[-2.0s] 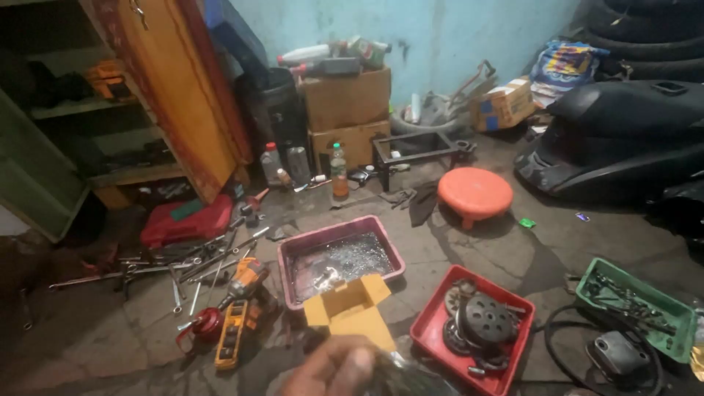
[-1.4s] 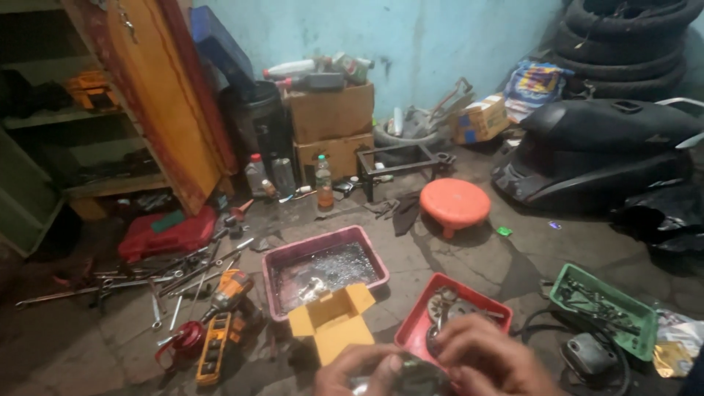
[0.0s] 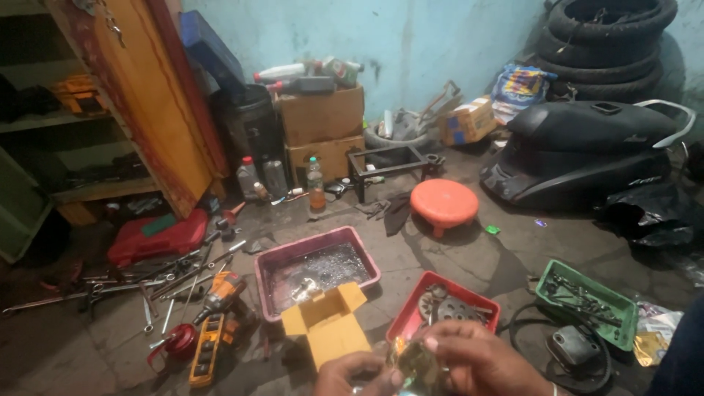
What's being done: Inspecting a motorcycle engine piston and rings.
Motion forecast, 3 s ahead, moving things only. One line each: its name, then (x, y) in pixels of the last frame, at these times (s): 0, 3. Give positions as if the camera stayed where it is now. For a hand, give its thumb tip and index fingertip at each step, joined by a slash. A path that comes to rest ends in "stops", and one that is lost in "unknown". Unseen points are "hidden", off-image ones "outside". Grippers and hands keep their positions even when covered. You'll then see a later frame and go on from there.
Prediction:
small yellowish plastic packet: (416, 364) outside
left hand: (395, 376)/(392, 371) outside
right hand: (433, 339)/(417, 342) outside

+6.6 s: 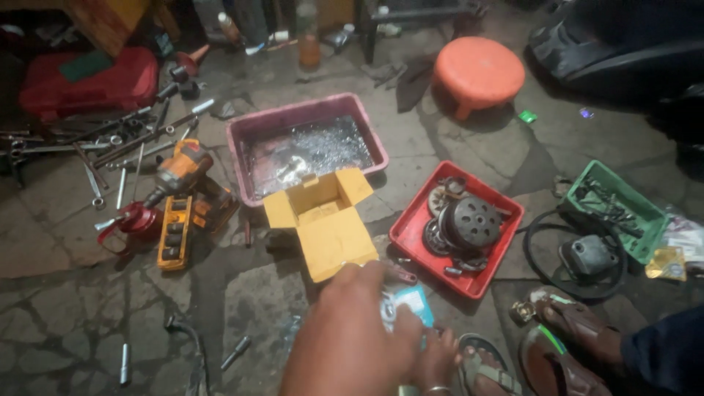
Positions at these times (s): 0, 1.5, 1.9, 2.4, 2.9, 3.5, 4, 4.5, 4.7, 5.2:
silver engine piston: hidden hidden (388, 349) (393, 377) (394, 374) (396, 377) (403, 338) (406, 316) (403, 306) (414, 292)
left hand: (407, 315)/(390, 279) (448, 348)/(461, 333) (459, 349)/(419, 299) (482, 390)/(480, 380) outside/(482, 391) outside/(491, 392) unknown
right hand: (412, 366)/(420, 364) (533, 353)/(524, 320) outside/(537, 357) outside/(535, 371) outside/(532, 363) outside/(531, 357) (436, 277)/(435, 261) (476, 322)/(474, 284) (518, 311)/(518, 289) (542, 262)/(525, 234)

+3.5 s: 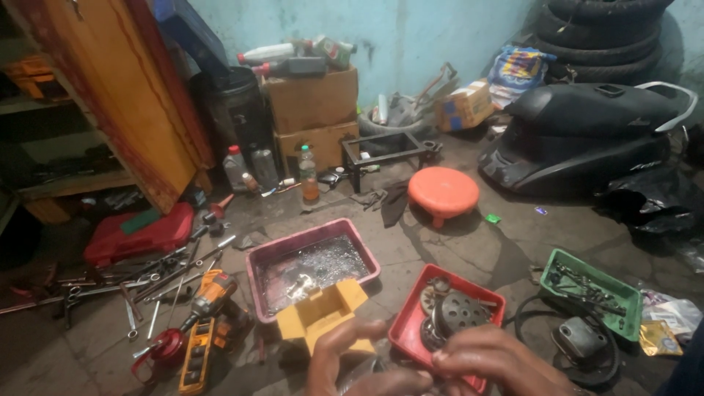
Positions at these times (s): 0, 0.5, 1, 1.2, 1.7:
silver engine piston: (361, 376) (375, 370) (386, 366) (385, 361) (386, 342)
right hand: (454, 389)/(444, 355) (416, 342)/(411, 327) (431, 357)/(422, 326) (446, 336)/(438, 318) (463, 303)/(452, 287)

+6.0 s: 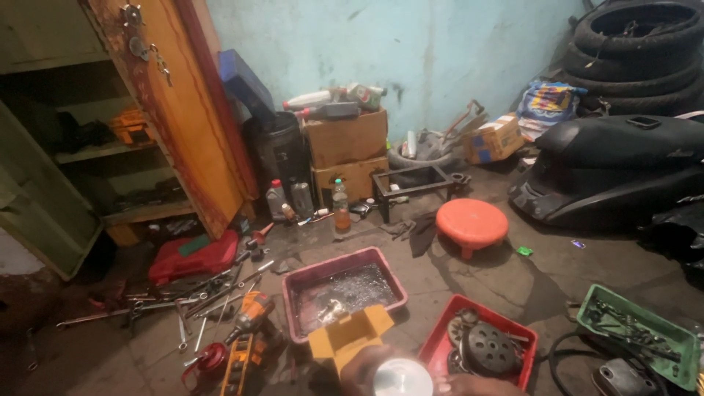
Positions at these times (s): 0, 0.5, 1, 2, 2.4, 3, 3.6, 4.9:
silver engine piston: hidden hidden (413, 368) (409, 362) (405, 362) (417, 362) (400, 351) (432, 378)

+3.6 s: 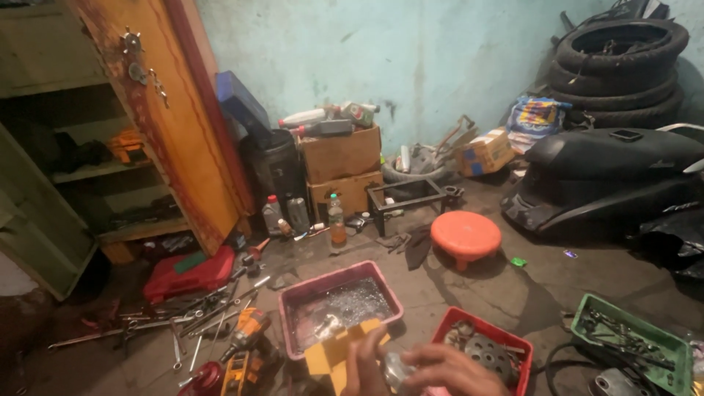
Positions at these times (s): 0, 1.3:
silver engine piston: (397, 372) outside
left hand: (392, 355)/(380, 328) (410, 382)/(410, 352)
right hand: (422, 395)/(415, 384) outside/(421, 380)

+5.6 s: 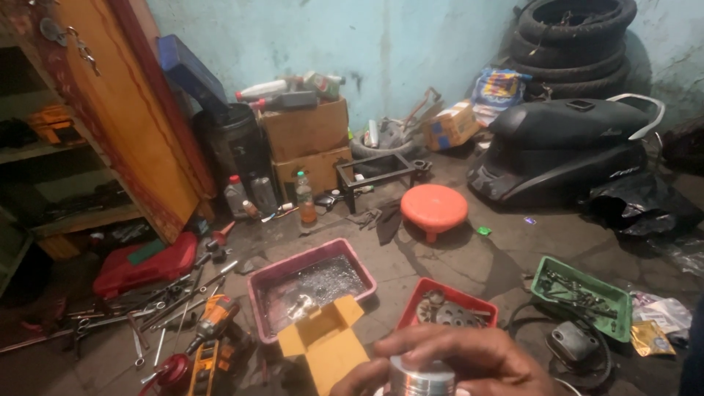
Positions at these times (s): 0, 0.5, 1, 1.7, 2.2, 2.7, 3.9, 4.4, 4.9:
right hand: (460, 385)/(410, 367) (461, 382)/(411, 362) (456, 378)/(410, 361) (451, 376)/(407, 360) (454, 380)/(401, 360) (446, 391)/(399, 370) (473, 380)/(404, 349) (451, 391)/(399, 347) outside/(405, 357)

